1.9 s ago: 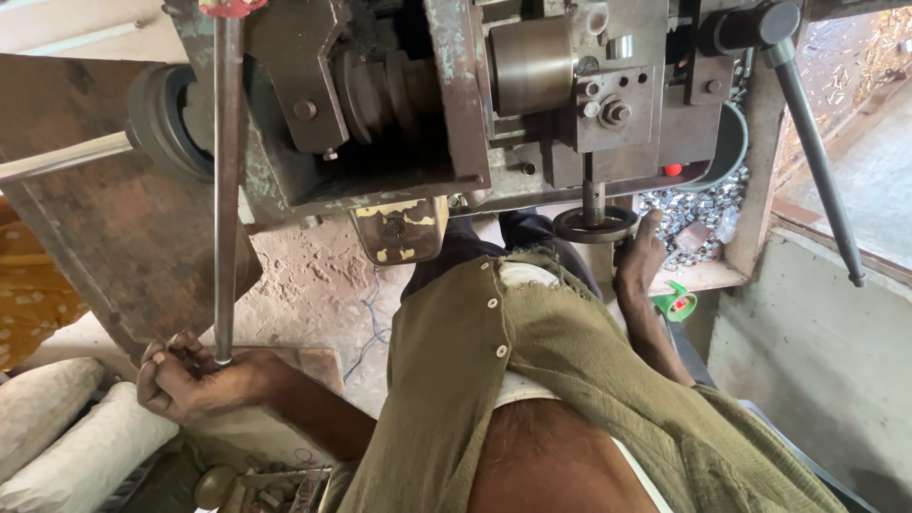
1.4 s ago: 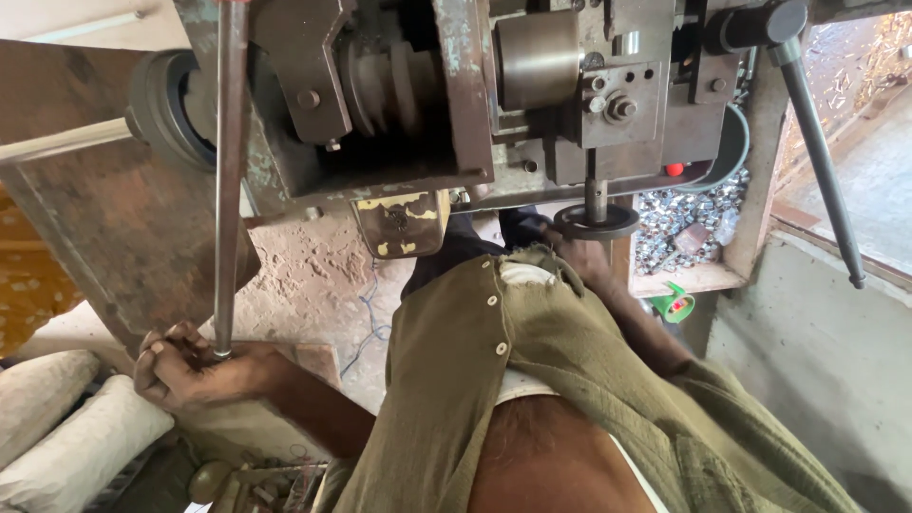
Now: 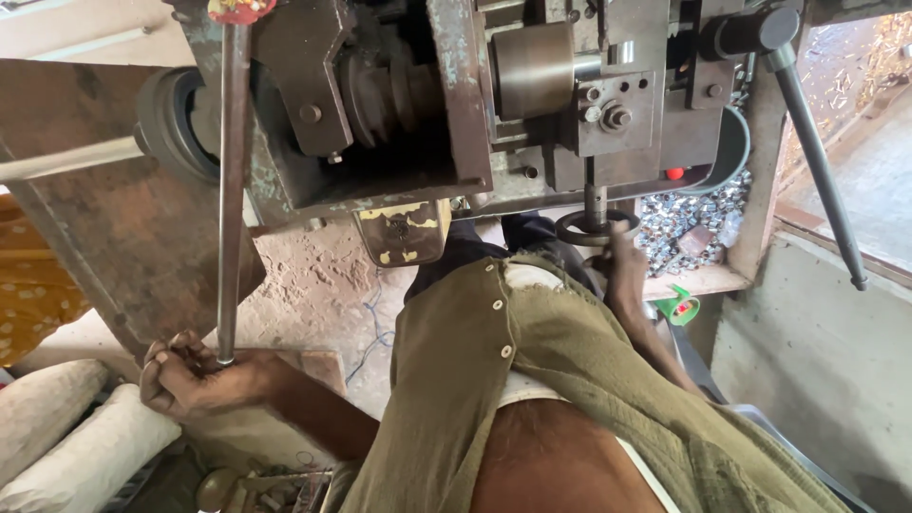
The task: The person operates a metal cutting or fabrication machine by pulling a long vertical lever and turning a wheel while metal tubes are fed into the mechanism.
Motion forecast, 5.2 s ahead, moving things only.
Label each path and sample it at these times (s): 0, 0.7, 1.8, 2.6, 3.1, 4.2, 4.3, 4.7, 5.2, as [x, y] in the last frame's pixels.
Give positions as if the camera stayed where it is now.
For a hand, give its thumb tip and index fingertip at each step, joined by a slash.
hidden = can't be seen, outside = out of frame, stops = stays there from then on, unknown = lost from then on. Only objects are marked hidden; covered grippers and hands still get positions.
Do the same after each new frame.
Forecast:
right hand: [617, 228]/[596, 239] [660, 216]/[627, 246] [563, 241]/[569, 225] [656, 224]/[617, 227] [648, 225]/[613, 252] [571, 250]/[572, 244] [600, 249]/[594, 248] [599, 238]/[587, 250] [661, 224]/[621, 244]

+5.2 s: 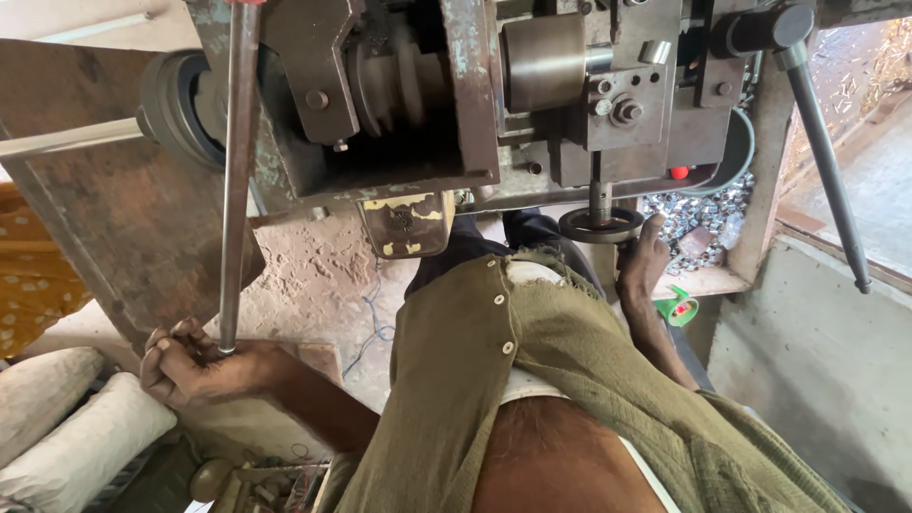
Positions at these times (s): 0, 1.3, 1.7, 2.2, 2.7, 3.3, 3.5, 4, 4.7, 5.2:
left hand: [160, 354]/[162, 344] [164, 360]/[165, 343] [179, 342]/[165, 336] [157, 356]/[162, 344] [161, 360]/[163, 344] [170, 357]/[173, 333] [219, 334]/[189, 348] [162, 362]/[166, 336] stops
right hand: [664, 219]/[623, 238] [567, 235]/[567, 229] [585, 231]/[583, 223] [656, 219]/[618, 229] [645, 218]/[617, 247] [597, 247]/[592, 255] [594, 226]/[581, 223] [613, 240]/[604, 230] [662, 213]/[619, 221] [625, 223]/[602, 232]

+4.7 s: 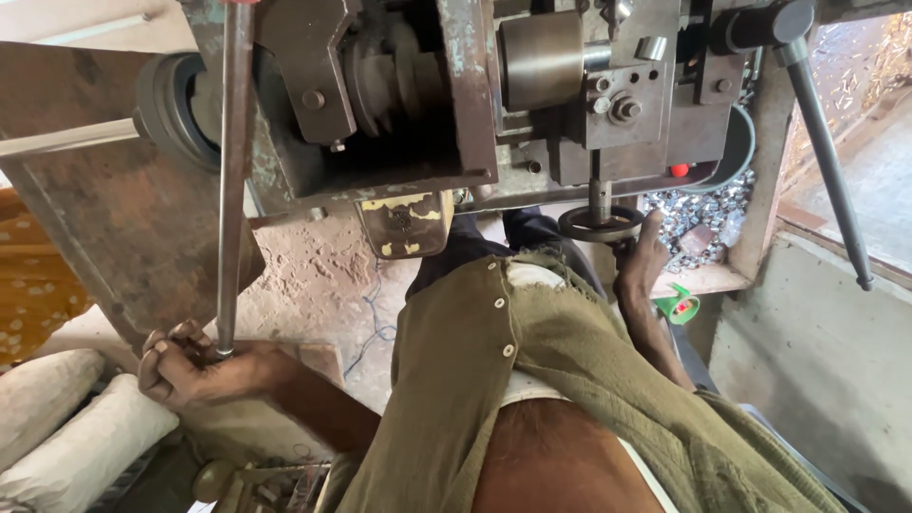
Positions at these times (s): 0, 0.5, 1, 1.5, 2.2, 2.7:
long steel lever: [231, 177] [231, 177] [233, 179] [245, 178] [267, 184] [273, 186]
left hand: [159, 364]/[167, 341] [164, 365]/[169, 342] [161, 362]/[166, 345] [183, 356]/[176, 345] [232, 354]/[241, 347] [232, 358]/[236, 352]
right hand: [662, 214]/[619, 222] [625, 224]/[603, 233] [603, 251]/[591, 251] [569, 241]/[568, 237] [567, 231]/[559, 224] [570, 230]/[567, 230]

